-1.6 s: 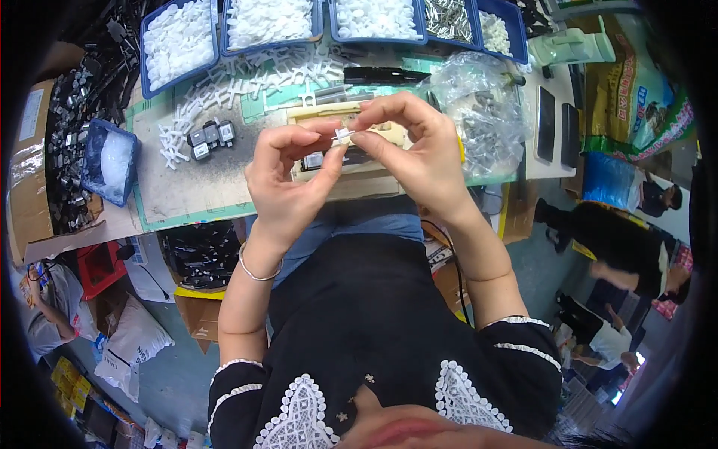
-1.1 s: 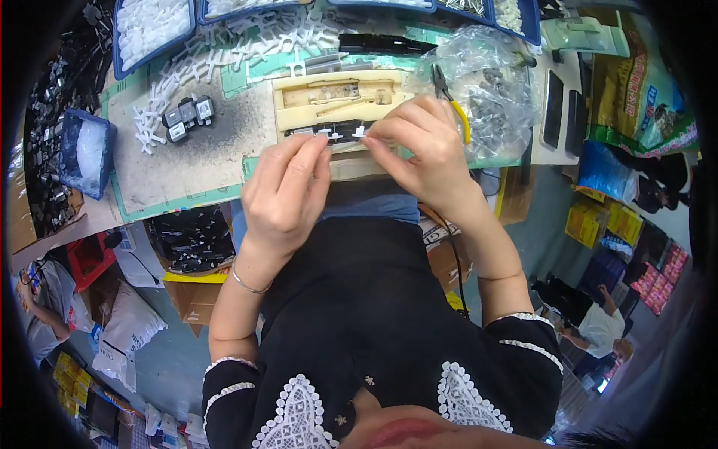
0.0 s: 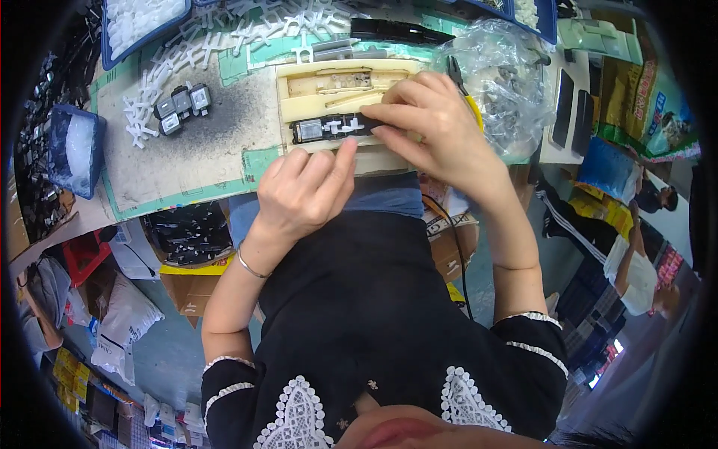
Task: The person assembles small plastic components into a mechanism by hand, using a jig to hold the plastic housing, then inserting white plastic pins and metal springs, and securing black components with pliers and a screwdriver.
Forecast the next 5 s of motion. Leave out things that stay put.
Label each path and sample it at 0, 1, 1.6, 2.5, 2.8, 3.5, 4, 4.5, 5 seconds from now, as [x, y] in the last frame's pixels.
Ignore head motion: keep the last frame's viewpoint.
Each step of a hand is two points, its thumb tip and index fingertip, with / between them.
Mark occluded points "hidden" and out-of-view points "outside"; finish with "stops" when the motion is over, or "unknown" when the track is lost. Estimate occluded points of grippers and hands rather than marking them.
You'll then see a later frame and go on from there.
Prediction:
white forked plastic lever: hidden [266, 34] [257, 50] [246, 75] [246, 68] [72, 160] [89, 145] [226, 111] [303, 119]
gray plastic sleeve: hidden hidden hidden hidden [449, 56] [462, 39] [459, 44] [318, 96] [332, 117]
left hand: [343, 162]/[353, 138] [264, 58]/[260, 50] [228, 99]/[231, 77] [236, 94]/[238, 76] [242, 88]/[248, 68] [66, 172]/[64, 165] [83, 154]/[81, 146] [202, 130]/[195, 110] [287, 134]/[280, 115]
right hand: [384, 131]/[380, 120] [439, 76]/[436, 68] [510, 74]/[513, 65] [513, 76]/[518, 73] [460, 66]/[460, 61] [453, 42]/[458, 35] [463, 46]/[464, 30] [336, 132]/[333, 87] [353, 155]/[346, 112]

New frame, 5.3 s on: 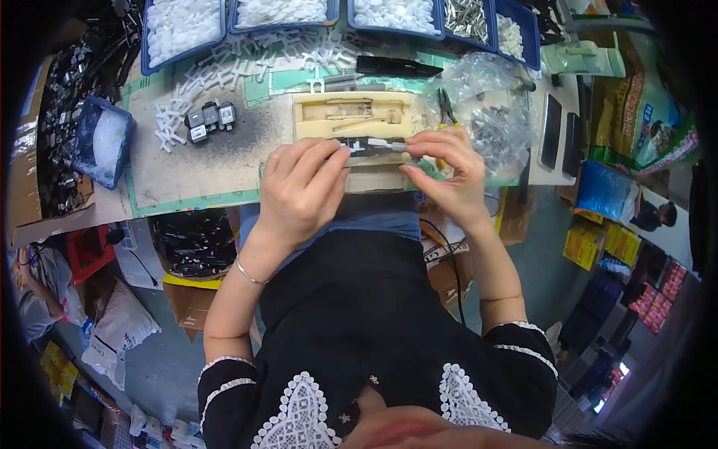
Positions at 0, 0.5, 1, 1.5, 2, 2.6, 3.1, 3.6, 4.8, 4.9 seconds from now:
black plastic housing: [399, 67] [399, 67] [395, 69] [389, 70] [393, 71] [389, 71] [384, 71] [398, 70] stops
bunch of black plastic housings: hidden hidden hidden hidden hidden outside [137, 1] [247, 60] [238, 81] [238, 81]
black plastic cover: hidden hidden hidden hidden hidden hidden hidden hidden [373, 171] [361, 151]
left hand: [335, 172]/[341, 152] [344, 172]/[352, 149] [343, 170]/[346, 147] [280, 118]/[283, 93] [137, 61]/[134, 58] [150, 1]/[128, 17] [138, 10]/[144, 9] [227, 82]/[232, 61] [343, 194]/[356, 175] [337, 172]/[347, 153]
right hand: [407, 166]/[410, 149] [392, 169]/[392, 151] [434, 93]/[434, 80] [430, 87]/[427, 79] [431, 92]/[428, 84] [421, 91]/[419, 83] [397, 76]/[394, 64] [277, 72]/[282, 38] [468, 152]/[472, 121] [514, 110]/[520, 99]

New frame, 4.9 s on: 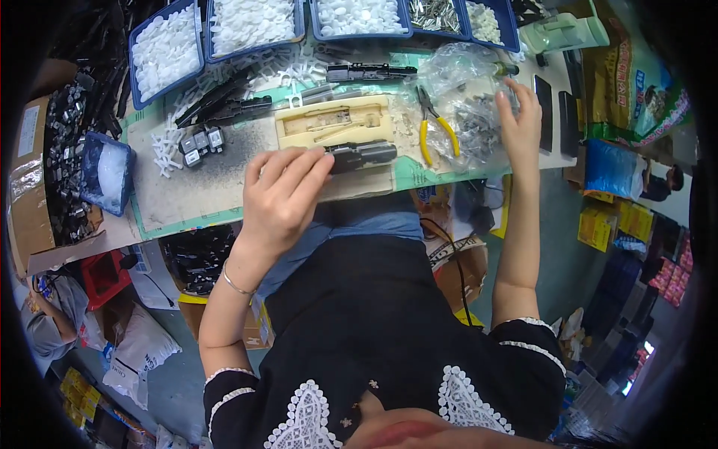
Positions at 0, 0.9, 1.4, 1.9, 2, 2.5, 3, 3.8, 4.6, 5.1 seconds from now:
black plastic housing: hidden hidden hidden hidden hidden hidden hidden [357, 150] [328, 160] [259, 261]
black plastic cover: [350, 157] [351, 154] [348, 152] [352, 147] [335, 150] [335, 150] [344, 148] [359, 146] [330, 156] [260, 259]
small yellow-tipped hammer: [506, 70] [409, 126] [383, 151] [409, 131] [413, 116] [331, 150] [287, 151] [515, 89] stops
yellow-handled pliers: [433, 123] [433, 123] [433, 123] [433, 123] [433, 123] [433, 123] [433, 123] [434, 124] [368, 173] [442, 135]
left hand: [322, 179]/[328, 160] [329, 168]/[333, 147] [329, 170]/[333, 148] [341, 174]/[341, 152] [343, 192]/[347, 174] [349, 205]/[346, 206] [347, 207]/[349, 198] [354, 163]/[348, 137] [330, 166]/[326, 142] [269, 271]/[277, 260]
right hand: [497, 95]/[502, 83] [415, 158]/[409, 128] [395, 170]/[386, 142] [414, 144]/[414, 140] [407, 137]/[407, 131] [340, 170]/[326, 139] [308, 157]/[302, 135] [443, 131]/[452, 130] [368, 211]/[392, 209] [446, 156]/[458, 154]

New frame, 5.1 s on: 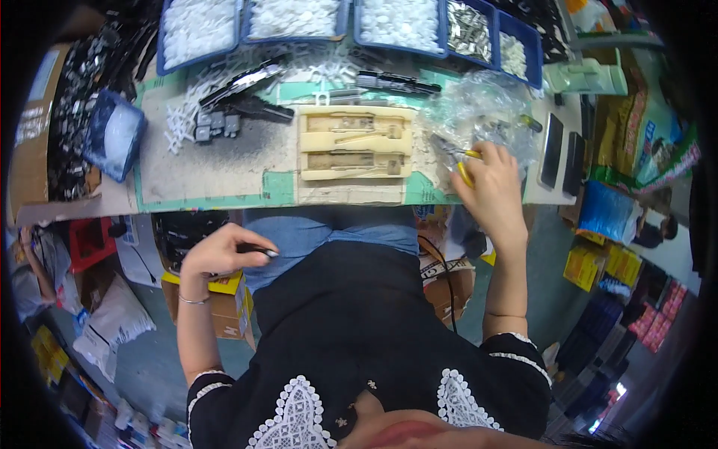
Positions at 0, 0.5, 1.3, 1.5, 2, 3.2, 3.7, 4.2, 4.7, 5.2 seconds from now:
black plastic housing: [398, 83] [399, 79] [382, 154] [375, 154] [350, 158] [349, 157] [357, 159] stops
small black and silver block: hidden hidden hidden hidden [213, 124] [324, 156] stops
small white plastic cam: hidden hidden hidden hidden hidden hidden hidden hidden [379, 8] [343, 95]
left hand: [265, 262]/[273, 252] [229, 279]/[227, 272] [182, 256]/[181, 252] [181, 238]/[176, 234] [226, 141]/[218, 126] [324, 140]/[313, 150] [351, 58]/[350, 51] [392, 30]/[396, 28] [390, 15]/[390, 17] [332, 91]/[348, 86]
right hand: [459, 177]/[470, 177] [423, 91]/[423, 83] [408, 167]/[412, 161] [400, 165]/[404, 160] [381, 172]/[384, 163] [365, 174]/[379, 172] [467, 48]/[470, 45] [459, 31]/[458, 32] [453, 33]/[452, 31] [363, 98]/[384, 107]

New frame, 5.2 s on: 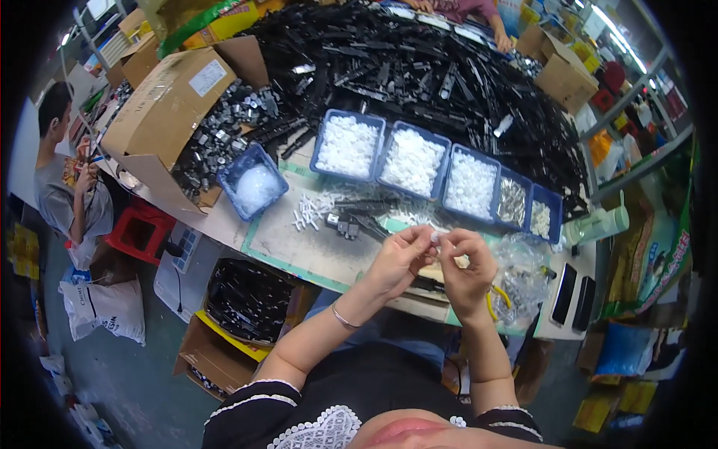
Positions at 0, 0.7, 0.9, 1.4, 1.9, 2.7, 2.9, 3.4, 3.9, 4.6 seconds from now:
small white plastic cam: [435, 237] [414, 294] [414, 278] stops
small white plastic cam: hidden hidden hidden hidden hidden hidden hidden [450, 229] [436, 252] [419, 278]
small metal pin: hidden hidden hidden hidden hidden [452, 210] [450, 216] [451, 234] hidden hidden
left hand: [424, 232]/[432, 232] [399, 306]/[407, 295] [395, 291]/[404, 281] [415, 290]/[410, 284] [415, 175]/[408, 173] [420, 168]/[416, 167] [417, 166]/[412, 166] [437, 227]/[440, 228] [423, 279]/[418, 262] [407, 308]/[416, 289]
right hand: [443, 241]/[453, 248] [420, 296]/[423, 291] [420, 283]/[421, 278] [485, 226]/[490, 221] [506, 197]/[507, 195] [459, 216]/[458, 214] [457, 222]/[457, 219] [448, 243]/[460, 247] [435, 284]/[438, 273] [423, 290]/[426, 284]

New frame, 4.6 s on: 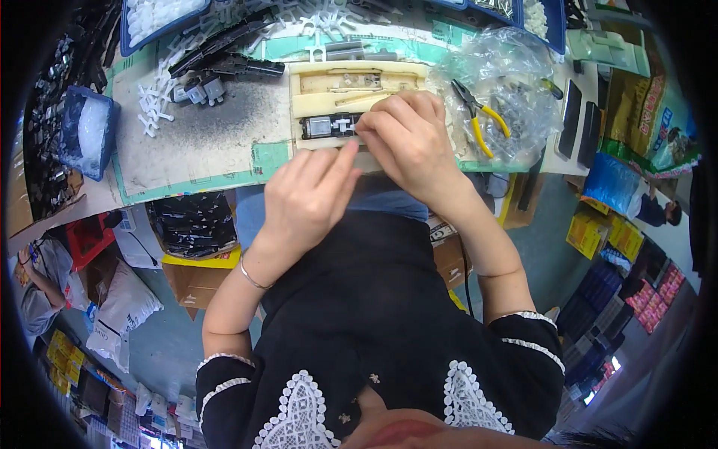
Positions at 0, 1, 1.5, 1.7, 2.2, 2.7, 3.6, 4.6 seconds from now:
small white plastic cam: hidden hidden hidden hidden hidden hidden [328, 69] [371, 124]
left hand: [350, 171]/[353, 140] [346, 190]/[353, 169] [338, 187]/[344, 168] [329, 188]/[334, 169] [174, 30]/[169, 15] outside [319, 92]/[316, 85] [345, 154]/[340, 128]
right hand: [367, 135]/[368, 126] [322, 53]/[349, 18] [295, 29]/[329, 14] [308, 35]/[342, 18] [447, 8]/[447, 5] outside [367, 85]/[368, 80] [381, 137]/[386, 131]

